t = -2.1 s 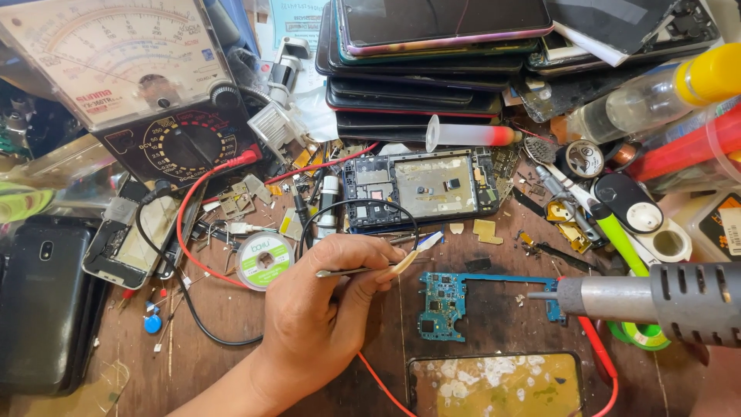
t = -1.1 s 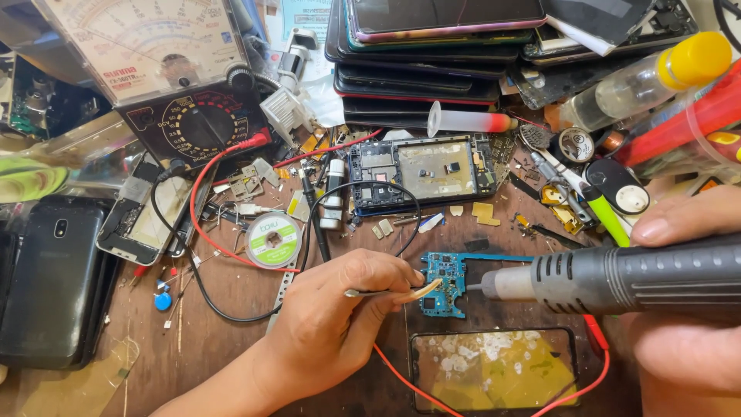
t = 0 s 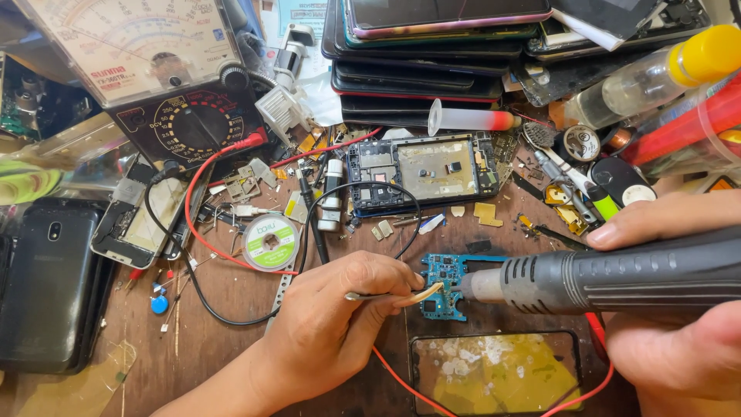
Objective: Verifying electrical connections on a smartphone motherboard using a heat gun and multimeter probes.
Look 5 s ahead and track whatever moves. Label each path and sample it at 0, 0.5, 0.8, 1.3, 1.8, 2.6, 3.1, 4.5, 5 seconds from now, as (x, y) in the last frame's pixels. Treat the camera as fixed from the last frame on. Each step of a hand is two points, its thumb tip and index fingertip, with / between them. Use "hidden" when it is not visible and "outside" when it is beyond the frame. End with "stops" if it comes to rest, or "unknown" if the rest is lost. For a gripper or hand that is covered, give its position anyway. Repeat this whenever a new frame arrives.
black and grey heat gun: (614, 280) (606, 278) (607, 278) (609, 279) (622, 280) (624, 282) (622, 281) (623, 274) (636, 282)
metal tweezers: (380, 297) (381, 296) (381, 296) (376, 296) (370, 281) stops
left hand: (394, 290)/(407, 290) (394, 290)/(406, 290) (396, 290)/(405, 289) (394, 290)/(405, 287) (395, 284)/(400, 276) stops
right hand: outside/(611, 250) outside/(599, 248) outside/(600, 248) outside/(605, 249) outside/(601, 261) outside/(595, 253) outside/(595, 252) outside/(593, 254) outside/(612, 274)

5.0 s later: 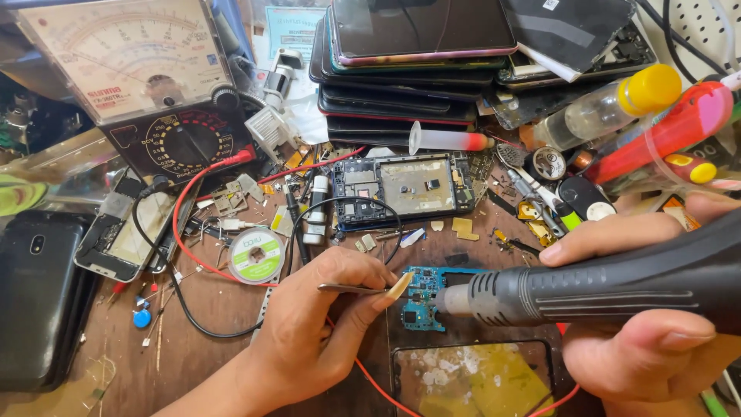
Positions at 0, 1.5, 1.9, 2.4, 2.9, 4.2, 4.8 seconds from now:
black and grey heat gun: (593, 290) (621, 287) (621, 288) (587, 290) (587, 288) (579, 289) (576, 288)
metal tweezers: (359, 290) (362, 290) (361, 291) (361, 290) (363, 295) (368, 302) (370, 302)
left hand: (382, 297)/(381, 287) (384, 296)/(385, 285) (384, 295)/(383, 286) (384, 295)/(383, 286) (390, 302)/(383, 295) (398, 306)/(393, 299) (397, 307)/(392, 301)
right hand: (678, 294)/(576, 284) (690, 319)/(558, 274) (695, 317)/(596, 263) (706, 326)/(559, 264) (686, 308)/(557, 268) (690, 321)/(555, 268) (681, 315)/(553, 269)

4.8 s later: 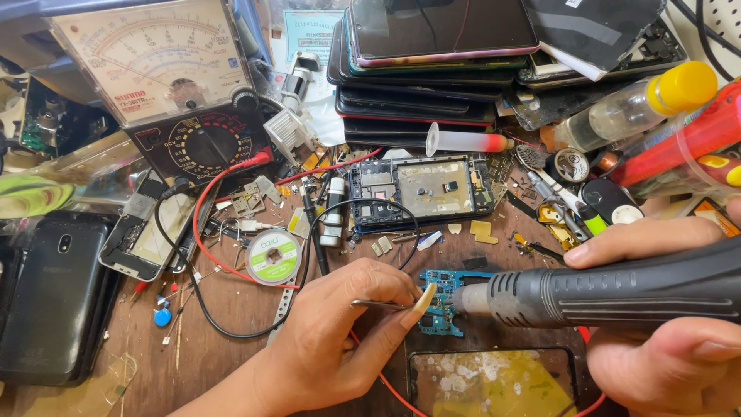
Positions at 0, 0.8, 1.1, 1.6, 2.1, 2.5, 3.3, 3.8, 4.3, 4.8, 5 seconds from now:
black and grey heat gun: (602, 294) (616, 294) (654, 297) (646, 291) (628, 291) (620, 294) (612, 292) stops
metal tweezers: (387, 305) (387, 306) (382, 303) (375, 297) (373, 293) (377, 294) (381, 295) stops
left hand: (414, 310)/(409, 304) (414, 311)/(410, 304) (411, 305)/(406, 300) (403, 301)/(398, 294) (402, 296)/(397, 292) (407, 299)/(399, 294) (410, 302)/(406, 296) stops
right hand: (721, 326)/(576, 274) outside/(595, 277) outside/(627, 267) (739, 316)/(635, 266) outside/(607, 267) outside/(582, 267) (728, 320)/(575, 272) (727, 317)/(578, 276) (726, 317)/(582, 282) (723, 311)/(576, 280) (720, 310)/(576, 279)

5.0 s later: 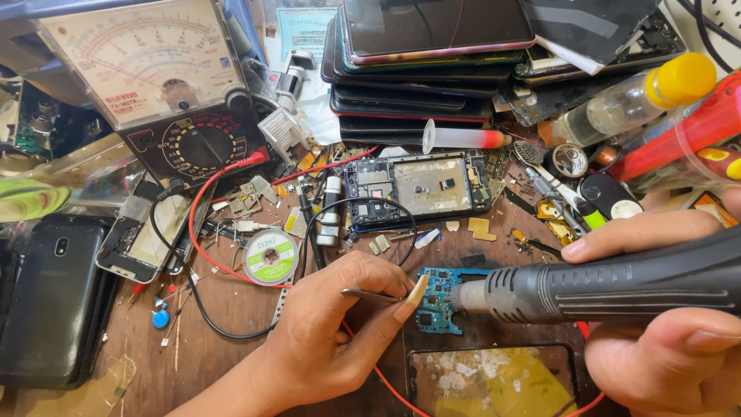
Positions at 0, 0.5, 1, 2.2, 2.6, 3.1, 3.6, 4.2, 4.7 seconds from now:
right hand: (709, 306)/(571, 275) (704, 307)/(570, 272) (710, 306)/(571, 275) (710, 310)/(569, 269) (715, 316)/(573, 267) (714, 318)/(573, 268) (718, 322)/(574, 265) (720, 325)/(575, 267) (721, 330)/(580, 272)

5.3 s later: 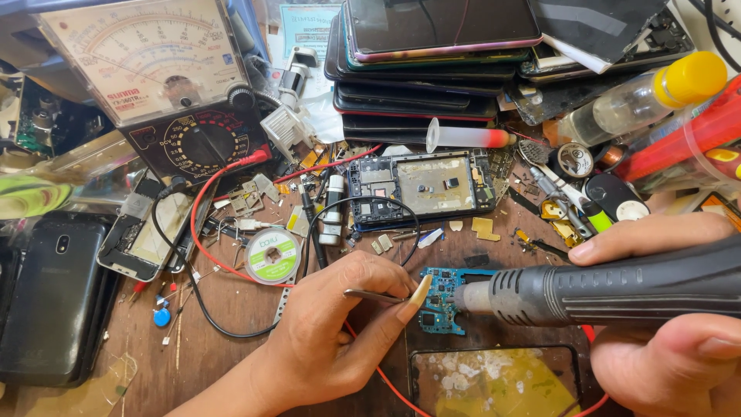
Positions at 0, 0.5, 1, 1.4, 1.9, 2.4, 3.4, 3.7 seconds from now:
black and grey heat gun: (607, 293) (614, 297) (609, 298) (611, 296) (629, 299) (630, 296) stops
metal tweezers: (381, 297) (374, 296) (356, 287) (372, 293) (372, 290) (364, 288) (370, 291) (365, 282)
left hand: (412, 303)/(405, 296) (408, 301)/(399, 293) (385, 288)/(371, 276) (399, 296)/(390, 292) (396, 295)/(387, 287) (391, 291)/(381, 282) (394, 296)/(386, 285) (386, 284)/(375, 274)
right hand: (729, 335)/(582, 268) (735, 319)/(610, 267) (740, 340)/(589, 270) (736, 330)/(585, 270) (702, 319)/(658, 260) outside/(612, 267) outside/(602, 270) outside/(609, 280)

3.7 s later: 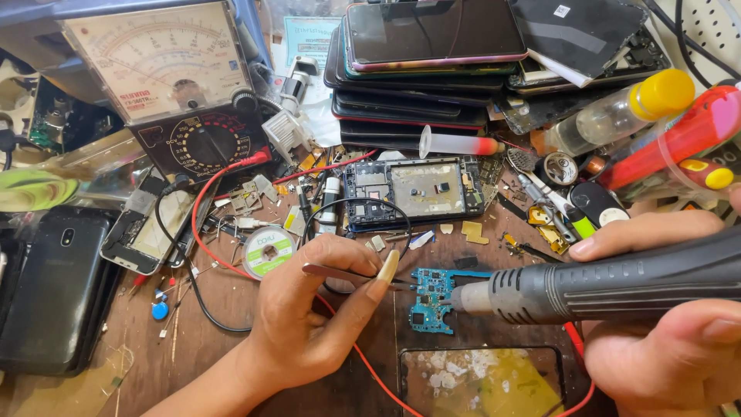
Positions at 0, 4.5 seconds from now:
left hand: (377, 280)/(367, 270) (367, 276)/(354, 263)
right hand: (721, 305)/(587, 280) outside

